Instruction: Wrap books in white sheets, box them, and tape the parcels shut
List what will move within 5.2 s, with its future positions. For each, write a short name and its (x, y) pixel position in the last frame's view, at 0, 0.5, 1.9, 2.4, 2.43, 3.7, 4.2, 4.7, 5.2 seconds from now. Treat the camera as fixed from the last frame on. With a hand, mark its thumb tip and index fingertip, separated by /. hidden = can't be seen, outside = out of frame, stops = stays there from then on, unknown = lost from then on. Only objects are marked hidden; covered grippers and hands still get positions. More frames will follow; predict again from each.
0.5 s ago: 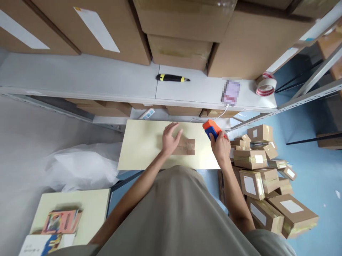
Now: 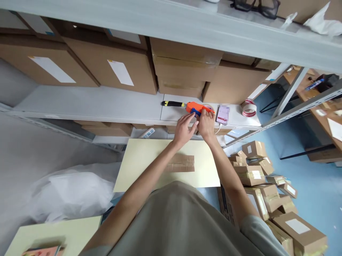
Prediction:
small cardboard box with white label: (180, 164) (178, 162) (167, 158) (167, 158) (167, 158) (167, 158) (167, 158) (167, 158) (167, 155)
orange and blue tape dispenser: (198, 110) (198, 143) (183, 180) (186, 189) (188, 190) (198, 176) (192, 169) stops
left hand: (197, 122)/(197, 114) (169, 153)/(168, 150) (153, 177)/(153, 172) (177, 183)/(177, 180) (178, 184)/(179, 181) (175, 174)/(175, 175) (172, 168)/(171, 169) (172, 168)/(169, 169) (179, 156)/(177, 160)
right hand: (198, 115)/(200, 112) (198, 147)/(202, 146) (179, 184)/(182, 186) (185, 195)/(189, 188) (187, 196)/(190, 188) (200, 180)/(203, 174) (193, 174)/(197, 167) stops

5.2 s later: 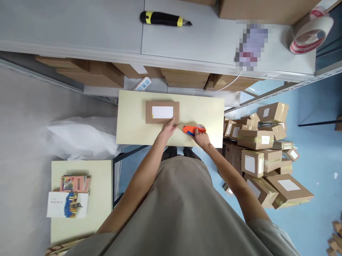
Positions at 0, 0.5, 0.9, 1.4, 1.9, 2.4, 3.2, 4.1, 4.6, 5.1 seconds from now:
small cardboard box with white label: (162, 112) (168, 110) (169, 111) (173, 112) (171, 116) (165, 121) (164, 122) (161, 120) stops
orange and blue tape dispenser: (193, 131) (184, 132) (198, 137) (200, 118) (189, 127) (177, 136) (189, 131) (203, 132) (190, 124) (184, 120)
left hand: (177, 115)/(175, 118) (174, 117)/(167, 115) (175, 119)/(167, 116) (177, 122)/(169, 116) (169, 125)/(160, 109) (181, 122)/(168, 110) (179, 131)/(171, 112) (174, 136)/(178, 122) stops
right hand: (190, 135)/(196, 129) (183, 138)/(186, 132) (197, 141)/(199, 137) (199, 123)/(201, 118) (193, 130)/(190, 126) (173, 142)/(171, 140) (191, 135)/(190, 130) (200, 137)/(203, 130) (188, 127)/(192, 122) (180, 123)/(185, 121)

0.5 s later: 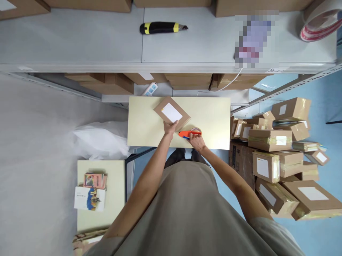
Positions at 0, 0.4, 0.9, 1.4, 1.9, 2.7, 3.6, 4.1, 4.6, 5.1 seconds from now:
small cardboard box with white label: (172, 113) (173, 114) (177, 114) (176, 119) (170, 123) (168, 124) (165, 122) (166, 123) (165, 122) (157, 129)
orange and blue tape dispenser: (189, 134) (203, 138) (204, 119) (193, 129) (181, 138) (193, 133) (209, 133) (195, 125) (189, 121) (192, 72)
left hand: (178, 120)/(172, 117) (179, 121)/(171, 118) (181, 124)/(174, 118) (174, 127)/(165, 111) (186, 124)/(172, 113) (183, 133)/(175, 115) (178, 138)/(182, 123) (178, 139)/(182, 125) (177, 139)/(183, 126) (185, 97)/(181, 78)
right hand: (188, 139)/(191, 133) (202, 142)/(205, 138) (203, 125)/(205, 119) (198, 132)/(195, 127) (178, 143)/(177, 142) (195, 136)/(195, 131) (205, 138)/(208, 131) (192, 129)/(197, 123) (184, 125)/(189, 123) (183, 83)/(189, 80)

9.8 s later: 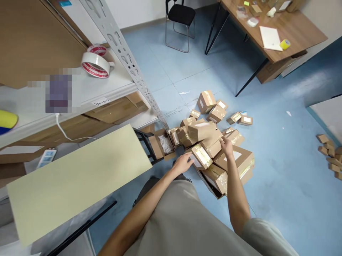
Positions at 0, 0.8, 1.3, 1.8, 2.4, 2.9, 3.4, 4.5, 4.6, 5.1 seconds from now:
left hand: (193, 160)/(194, 155) (147, 174)/(154, 170) outside outside outside outside unknown

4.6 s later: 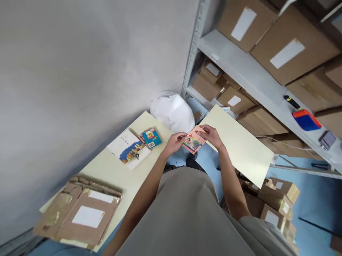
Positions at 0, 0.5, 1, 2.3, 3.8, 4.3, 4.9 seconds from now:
small pink book: (194, 139) (240, 129) (248, 120) (254, 126) (254, 127) (257, 129) (252, 127)
left hand: (189, 137)/(189, 137) (238, 128)/(232, 129) (250, 126)/(246, 124) (257, 134)/(254, 130) (255, 125)/(249, 124) (261, 123)/(250, 127) (258, 121)/(250, 121)
right hand: (198, 133)/(199, 129) (251, 125)/(249, 123) (252, 122)/(245, 123) (259, 127)/(250, 131) (264, 131)/(259, 130) (268, 130)/(260, 135) (265, 129)/(254, 130)

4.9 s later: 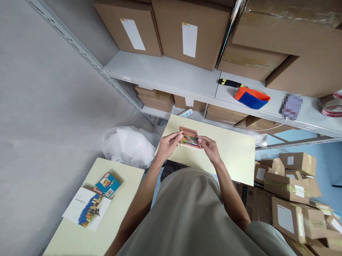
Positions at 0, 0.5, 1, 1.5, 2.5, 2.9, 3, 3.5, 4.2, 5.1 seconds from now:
small pink book: (189, 138) (198, 133) (183, 134) (178, 126) stops
white wrapping sheet: hidden hidden hidden hidden (125, 144) (112, 144) (109, 145) (100, 151) (133, 149) (199, 143)
left hand: (182, 135)/(183, 133) (195, 142)/(198, 138) (176, 133)/(177, 130) (165, 132)/(166, 129) (116, 143)/(121, 143) (106, 144)/(110, 144) (103, 144)/(106, 144) (101, 134)/(115, 137) (138, 139)/(143, 138) (185, 131)/(183, 130)
right hand: (200, 138)/(196, 139) (193, 135)/(195, 133) (184, 134)/(186, 134) (177, 130)/(179, 129) (138, 138)/(139, 136) (107, 143)/(111, 144) (103, 144)/(111, 144) (105, 142)/(105, 146) (149, 142)/(141, 141) (232, 154)/(233, 154)

